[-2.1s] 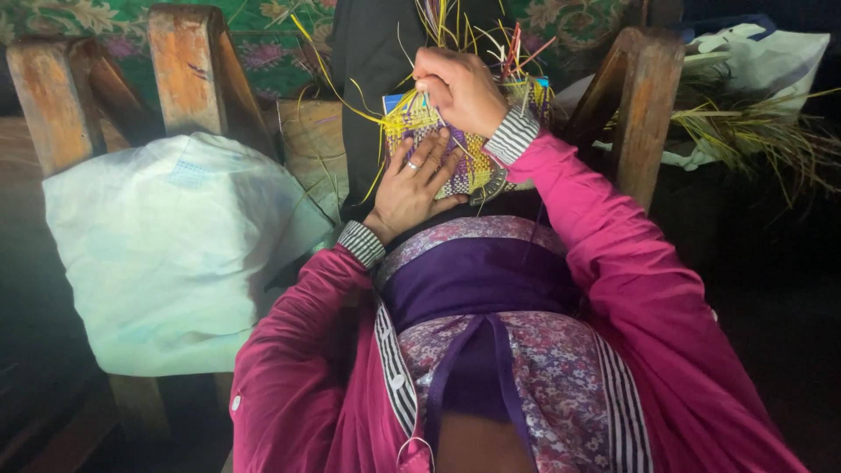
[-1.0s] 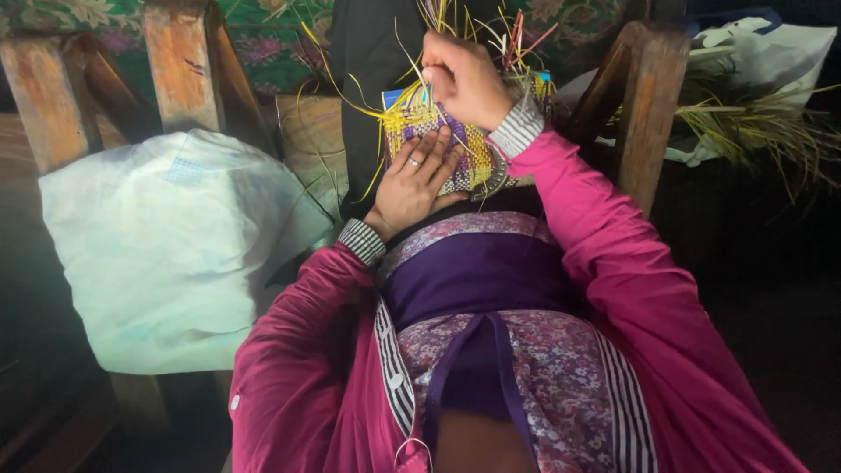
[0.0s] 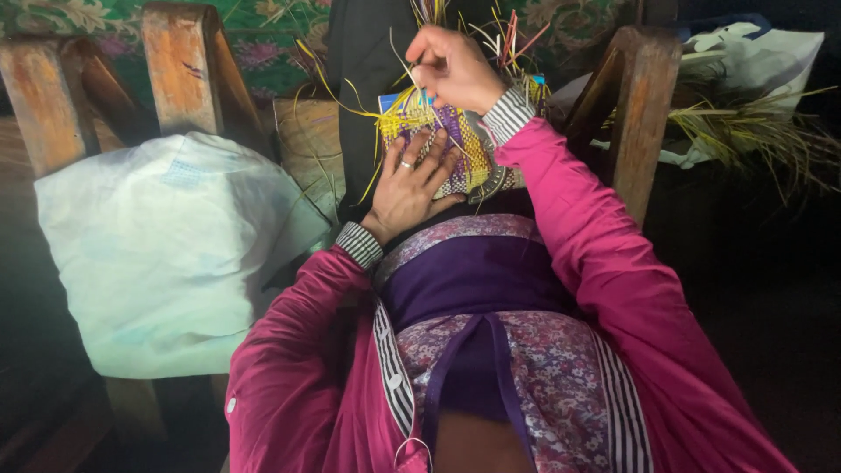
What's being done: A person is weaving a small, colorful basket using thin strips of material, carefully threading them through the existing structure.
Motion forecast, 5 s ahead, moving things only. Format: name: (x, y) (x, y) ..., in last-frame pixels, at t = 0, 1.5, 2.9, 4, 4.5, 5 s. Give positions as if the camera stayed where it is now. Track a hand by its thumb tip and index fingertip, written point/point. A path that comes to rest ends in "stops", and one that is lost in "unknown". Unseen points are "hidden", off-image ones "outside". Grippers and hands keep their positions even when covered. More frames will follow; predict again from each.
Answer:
left hand: (461, 198)/(457, 147) (424, 83)/(421, 77) (415, 86)/(415, 66) (427, 93)/(426, 78) (423, 87)/(422, 76) (429, 82)/(426, 73)
right hand: (418, 76)/(413, 61) (438, 103)/(435, 102) (446, 87)/(441, 71) (441, 79)/(435, 70) (442, 75)/(437, 62) (444, 69)/(440, 61)

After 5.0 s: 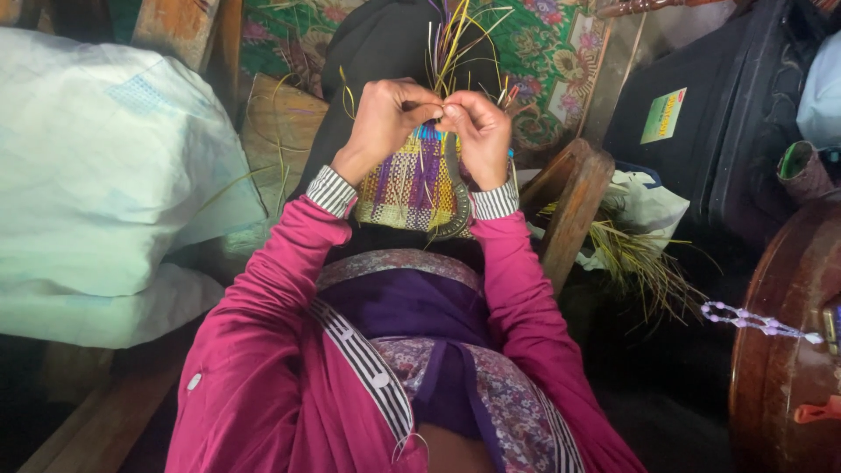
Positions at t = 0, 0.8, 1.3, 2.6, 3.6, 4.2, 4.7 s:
left hand: (438, 113)/(439, 104) (422, 102)/(427, 102) (423, 120)/(427, 115) (419, 118)/(426, 121) (414, 128)/(424, 125) (419, 122)/(432, 112) (412, 133)/(431, 123)
right hand: (449, 109)/(448, 101) (455, 107)/(447, 93) (427, 141)/(429, 129) (426, 139)/(420, 133) (423, 139)/(419, 136) (416, 145)/(416, 136) (414, 195)/(407, 176)

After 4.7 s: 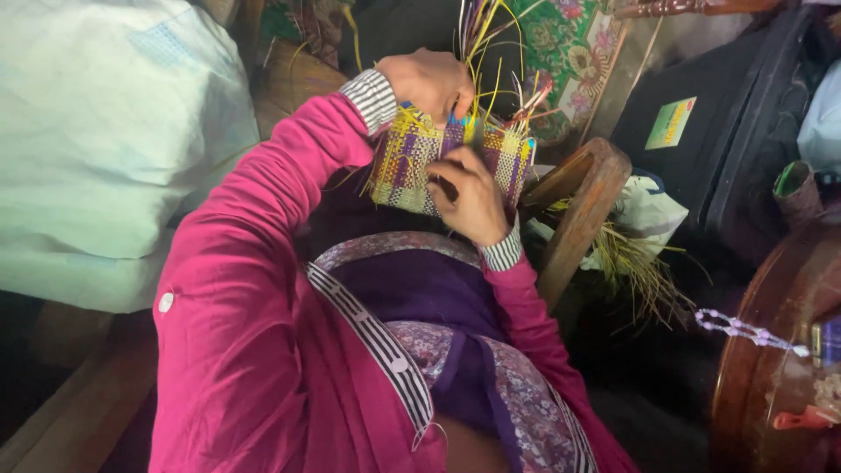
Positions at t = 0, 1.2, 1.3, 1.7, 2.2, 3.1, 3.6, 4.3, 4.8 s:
left hand: (434, 125)/(454, 116) (428, 132)/(430, 107) (428, 132)/(431, 106) (423, 140)/(434, 102) (428, 140)/(432, 105) (431, 140)/(434, 103) (447, 122)/(447, 115) (442, 105)/(442, 101) (440, 103)/(438, 104)
right hand: (435, 189)/(430, 169) (431, 212)/(440, 224) (431, 215)/(437, 221) (435, 194)/(427, 178) (436, 212)/(425, 180) (437, 223)/(427, 217) (506, 112)/(527, 78) (471, 93)/(463, 90) (456, 87)/(447, 77)

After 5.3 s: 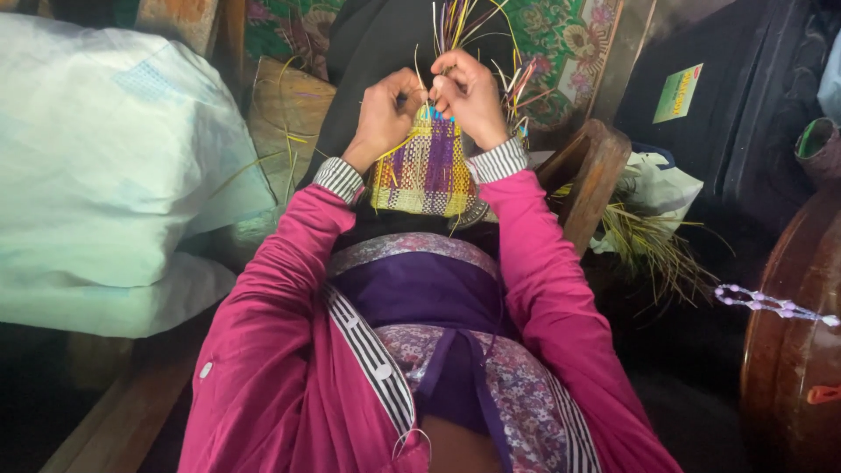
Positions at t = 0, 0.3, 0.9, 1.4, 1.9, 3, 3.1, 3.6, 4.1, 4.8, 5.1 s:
right hand: (442, 86)/(434, 72) (442, 84)/(438, 74) (446, 88)/(442, 81) (435, 91)/(429, 85) (445, 90)/(441, 81) (445, 95)/(445, 91) (444, 96)/(444, 90) (445, 108)/(448, 108) (441, 95)/(443, 89) (440, 86)/(440, 85) (437, 102)/(436, 101)

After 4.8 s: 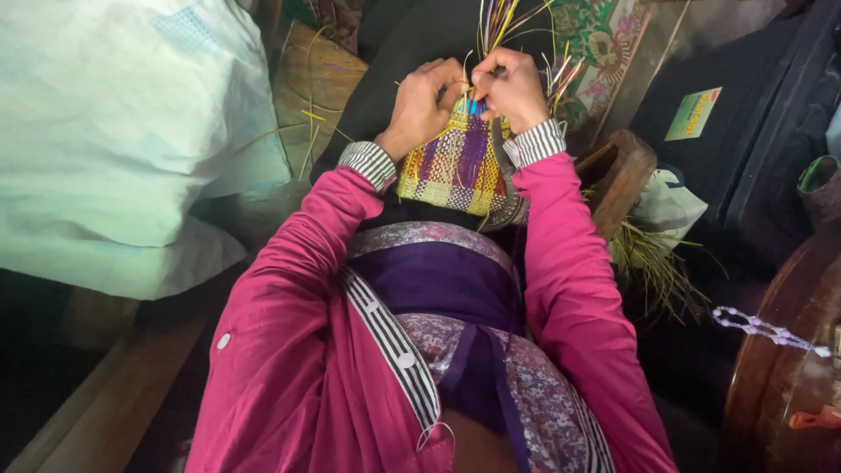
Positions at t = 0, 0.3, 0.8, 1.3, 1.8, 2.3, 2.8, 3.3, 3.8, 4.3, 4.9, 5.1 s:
yellow and purple woven basket: (470, 160) (473, 162) (469, 163) (476, 163) (487, 164) (493, 160) (498, 162) (497, 162) (489, 159) (479, 166) stops
left hand: (457, 92)/(457, 88) (460, 89)/(458, 86) (467, 69)/(470, 63) (481, 65)/(482, 64) (491, 72)/(496, 75) (496, 92)/(502, 85) (489, 88)/(494, 80) (501, 93)/(504, 85) (479, 83)/(485, 89) (463, 97)/(472, 94) (472, 102)/(472, 101) (473, 103)/(472, 101)
right hand: (476, 77)/(477, 76) (471, 93)/(471, 92) (456, 112)/(456, 101) (476, 98)/(479, 86) (488, 90)/(495, 81) (510, 102)/(508, 90) (509, 95)/(517, 83) (511, 90)/(515, 88) (488, 109)/(484, 108) (458, 118)/(466, 102) (464, 121)/(492, 113) (464, 121)/(491, 113)

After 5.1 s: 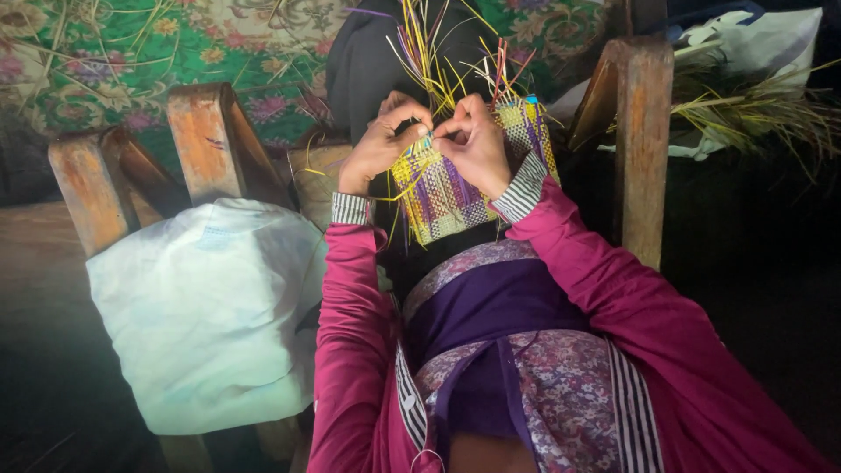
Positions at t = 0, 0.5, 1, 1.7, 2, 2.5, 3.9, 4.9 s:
left hand: (429, 126)/(429, 125) (430, 128)/(432, 126) (426, 137)/(430, 129) (428, 146)/(428, 98) (422, 138)/(420, 103) (420, 139)/(427, 114) (413, 141)/(425, 127) (445, 191)/(434, 176)
right hand: (435, 144)/(453, 120) (435, 142)/(452, 120) (432, 143)/(450, 117) (429, 128)/(448, 114) (424, 167)/(434, 150) (449, 193)/(455, 193) (458, 197)/(467, 195) (481, 252)/(494, 253)

